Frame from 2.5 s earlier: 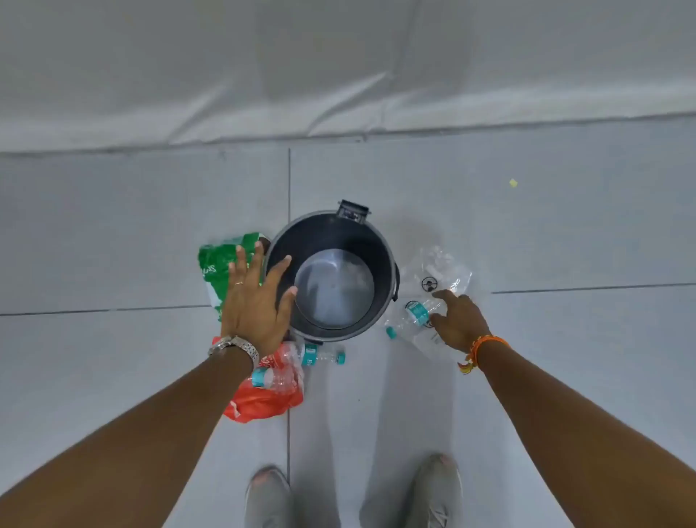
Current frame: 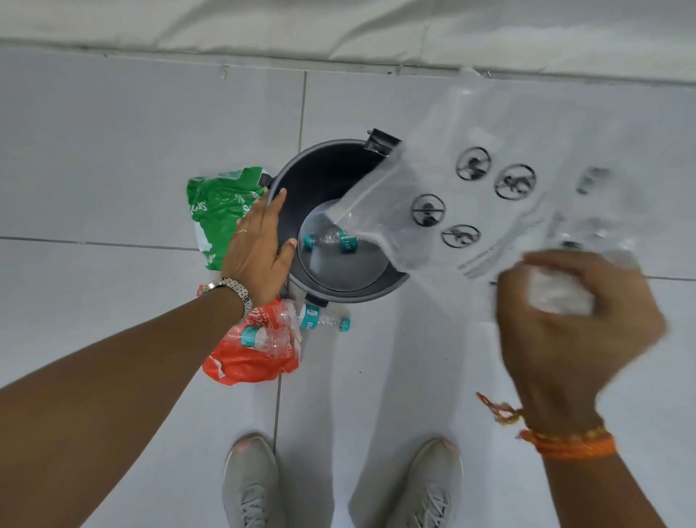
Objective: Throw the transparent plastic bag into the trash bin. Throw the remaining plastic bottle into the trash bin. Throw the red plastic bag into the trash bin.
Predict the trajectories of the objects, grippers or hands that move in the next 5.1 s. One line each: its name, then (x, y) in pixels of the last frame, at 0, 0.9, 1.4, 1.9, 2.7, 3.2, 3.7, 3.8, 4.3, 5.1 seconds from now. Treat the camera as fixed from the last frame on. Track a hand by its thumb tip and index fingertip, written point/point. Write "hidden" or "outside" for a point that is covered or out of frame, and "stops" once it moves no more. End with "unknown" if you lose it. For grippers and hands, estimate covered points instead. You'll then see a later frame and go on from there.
transparent plastic bag: (500, 196) (337, 222) stops
small clear bottle with teal label: (321, 319) (321, 319) (324, 320) (317, 311) (357, 269) stops
small clear bottle with teal label: (264, 339) (264, 339) (264, 339) (254, 334) (248, 332) (240, 231) (306, 248) (306, 248) (306, 248) hidden
red Coca-Cola plastic bag: (250, 346) (250, 346) (250, 346) (250, 346) (250, 346) (250, 346) (250, 346) (250, 346) (234, 317) (317, 196)
left hand: (291, 241)/(281, 192) (265, 230)/(241, 190) (310, 340)/(309, 331) (314, 370)/(322, 350) (257, 358)/(274, 318) (243, 225)/(213, 213) (230, 247)/(210, 236) (231, 303)/(180, 307) (196, 320)/(184, 323) (343, 248)/(346, 199)
right hand: (532, 263)/(530, 256) (404, 212)/(406, 212) (425, 240)/(437, 206) (424, 242)/(426, 229) (428, 241)/(431, 227) (427, 242)/(429, 229) (428, 241)/(428, 234) (427, 241)/(428, 234) (427, 242)/(427, 235) (427, 242)/(425, 243)

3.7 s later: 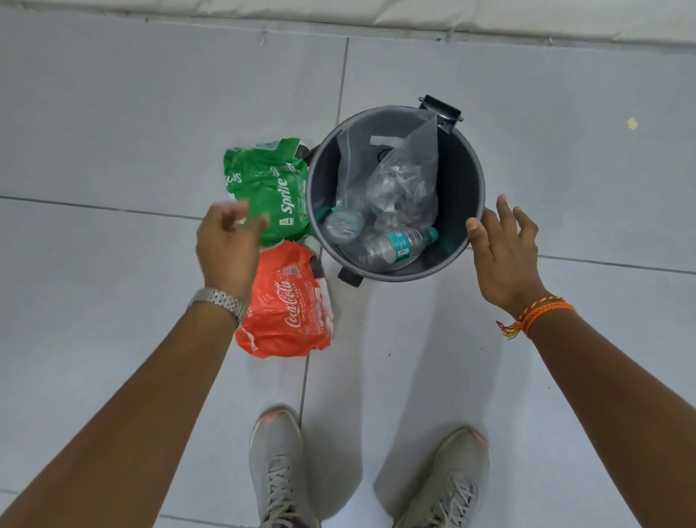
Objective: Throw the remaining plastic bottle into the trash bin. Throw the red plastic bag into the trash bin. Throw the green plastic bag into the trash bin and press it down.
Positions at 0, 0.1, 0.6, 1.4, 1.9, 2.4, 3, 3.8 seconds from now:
red Coca-Cola plastic bag: (284, 300) (284, 300) (270, 289) (361, 167) (366, 207) (366, 207) hidden hidden
green Sprite plastic bag: (269, 189) (269, 189) (269, 189) (269, 189) (269, 189) (269, 189) (388, 180) (382, 173)
left hand: (269, 216)/(248, 205) (265, 276)/(214, 277) (232, 290)/(219, 292) (385, 223)/(391, 172) (335, 140)/(335, 146) (275, 257)/(270, 224) (388, 266)/(377, 263) (373, 254)/(379, 190)
right hand: (478, 220)/(475, 213) (477, 220)/(475, 213) (478, 220)/(474, 215) (477, 220)/(471, 223) (478, 218)/(469, 218) (477, 219)/(468, 222) (494, 220)/(518, 164) (387, 251)/(387, 192)

